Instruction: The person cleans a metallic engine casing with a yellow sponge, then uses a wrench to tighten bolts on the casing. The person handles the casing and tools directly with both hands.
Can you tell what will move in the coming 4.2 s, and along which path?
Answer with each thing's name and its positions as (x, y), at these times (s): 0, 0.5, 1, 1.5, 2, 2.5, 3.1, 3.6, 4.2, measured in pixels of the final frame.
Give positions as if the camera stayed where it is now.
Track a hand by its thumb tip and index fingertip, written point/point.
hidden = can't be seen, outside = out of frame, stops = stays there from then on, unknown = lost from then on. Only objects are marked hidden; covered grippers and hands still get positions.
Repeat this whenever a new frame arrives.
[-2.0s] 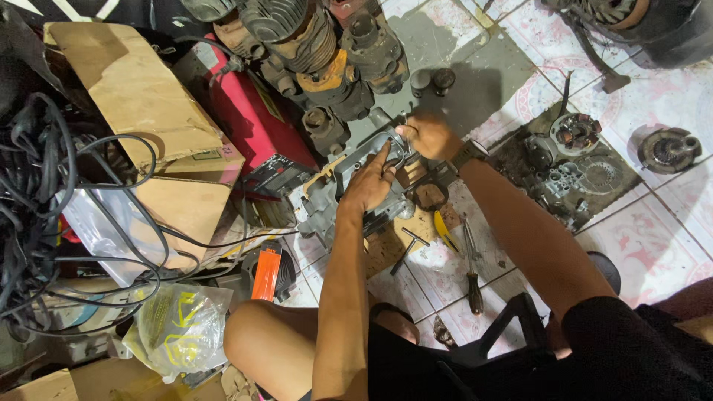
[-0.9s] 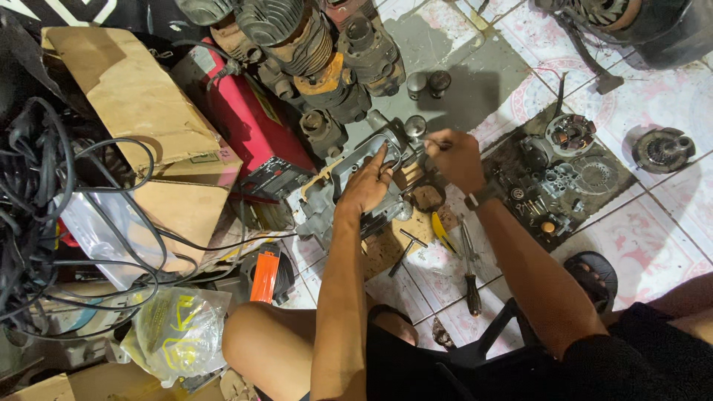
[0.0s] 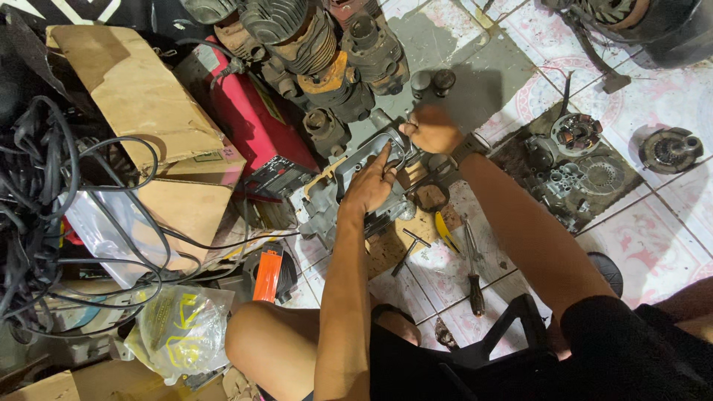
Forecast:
small silver wrench: (405, 124) (401, 122) (420, 158) (423, 167) (386, 184) (428, 141) (410, 127) (408, 131) (425, 165)
right hand: (405, 127)/(417, 133) (397, 122)/(408, 135) (411, 164)/(409, 156) (425, 185)/(423, 178) (393, 208)/(386, 199) (425, 142)/(414, 131) (405, 138)/(414, 135) (402, 131)/(412, 140) (419, 174)/(425, 172)

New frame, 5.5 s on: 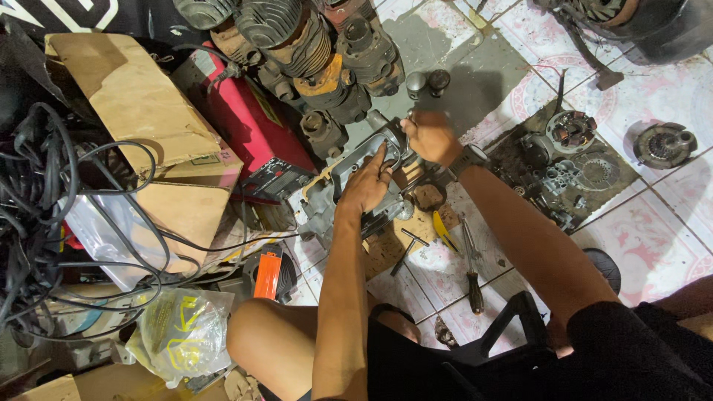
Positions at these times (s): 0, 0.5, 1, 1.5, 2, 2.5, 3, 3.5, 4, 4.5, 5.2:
small silver wrench: (409, 121) (401, 122) (407, 131) (422, 162) (426, 153) (413, 138) (411, 138) (412, 139) (412, 138) (413, 139) (421, 138)
right hand: (405, 129)/(413, 133) (395, 125)/(405, 127) (397, 130)/(402, 129) (425, 168)/(428, 157) (427, 159)/(429, 159) (408, 149)/(413, 159) (406, 151)/(407, 157) (405, 154)/(406, 156) (409, 152)/(412, 160) (409, 151)/(409, 155) (412, 152)/(411, 149)

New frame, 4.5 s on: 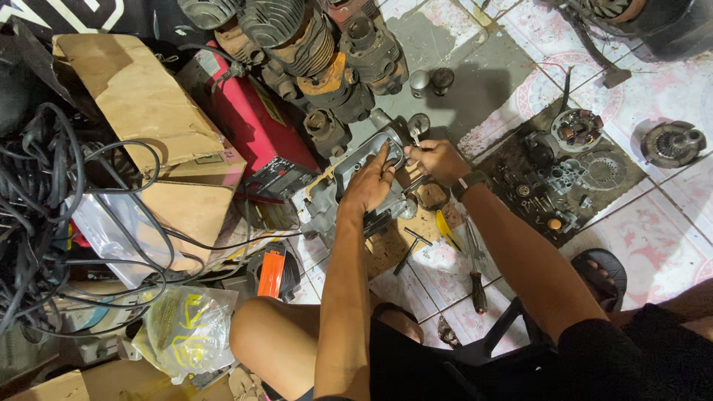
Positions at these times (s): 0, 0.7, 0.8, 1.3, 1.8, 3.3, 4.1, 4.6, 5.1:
grey metal engine casing: (355, 193) (355, 192) (354, 192) (365, 192) (379, 183) (375, 190) (361, 188) stops
small silver wrench: (417, 138) (425, 137) (430, 138) (477, 173) (541, 183) (538, 168) (450, 237) (440, 251) (434, 247)
left hand: (392, 169)/(387, 143) (393, 170)/(387, 143) (392, 169)/(387, 143) (400, 170)/(391, 142) (415, 173)/(399, 147) (413, 190)/(396, 149) (338, 182)/(326, 164) (331, 181)/(323, 173) (333, 182)/(329, 174)
right hand: (412, 151)/(412, 154) (416, 152)/(414, 148) (419, 155)/(419, 151) (463, 183)/(465, 179) (521, 189)/(522, 197) (523, 182)/(529, 183) (446, 228)/(450, 224) (441, 253)/(443, 255) (435, 251)/(440, 255)

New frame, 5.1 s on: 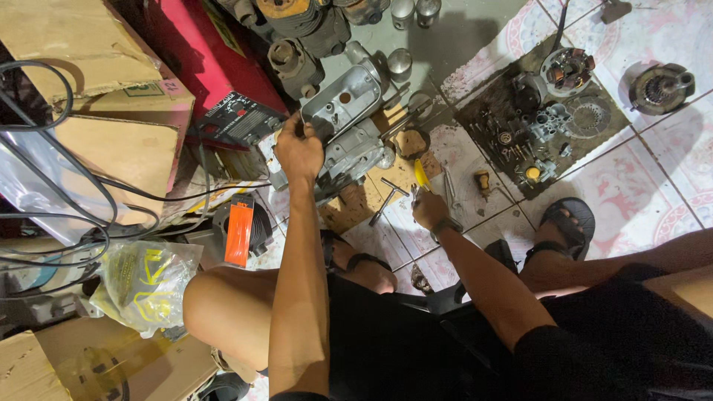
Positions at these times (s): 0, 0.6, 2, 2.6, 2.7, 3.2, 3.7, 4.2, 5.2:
grey metal engine casing: (336, 129) (337, 129) (305, 149) (303, 154) (303, 156) (305, 152) (303, 151) (321, 138) (314, 130)
stubby black and yellow screwdriver: (482, 183) (482, 183) (344, 109) (331, 121) (332, 122) (335, 119) (345, 107) (380, 79) (344, 96)
left hand: (305, 123)/(301, 113) (306, 125)/(302, 114) (317, 121)/(316, 109) (301, 124)/(307, 124) (303, 124)/(307, 125) (298, 122)/(303, 121) (294, 118)/(300, 116) (309, 125)/(305, 111) (293, 121)/(296, 111)
right hand: (415, 201)/(419, 205) (434, 182)/(436, 176) (344, 113)/(337, 101) (308, 127)/(306, 117) (312, 132)/(310, 121) (319, 130)/(310, 119) (329, 120)/(322, 99) (357, 86)/(378, 73) (328, 105)/(326, 79)

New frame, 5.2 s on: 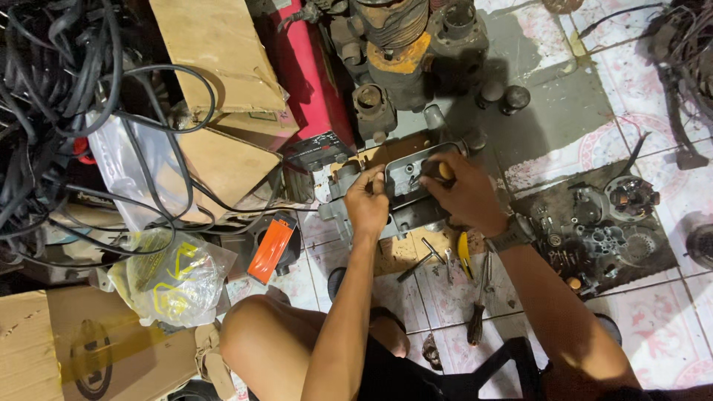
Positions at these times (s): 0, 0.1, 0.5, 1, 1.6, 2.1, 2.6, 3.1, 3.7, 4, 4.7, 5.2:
stubby black and yellow screwdriver: (439, 172) (437, 172) (429, 173) (417, 177) (409, 178) (409, 179) (409, 178) (420, 179) stops
right hand: (425, 177)/(431, 155) (421, 180)/(429, 161) (413, 180)/(426, 165) (399, 181)/(420, 176) (405, 185)/(413, 167) (411, 179)/(408, 171) (414, 186)/(404, 176) (415, 183)/(421, 169) (410, 185)/(420, 165) (414, 184)/(412, 168) (418, 183)/(413, 163) (415, 186)/(408, 168)

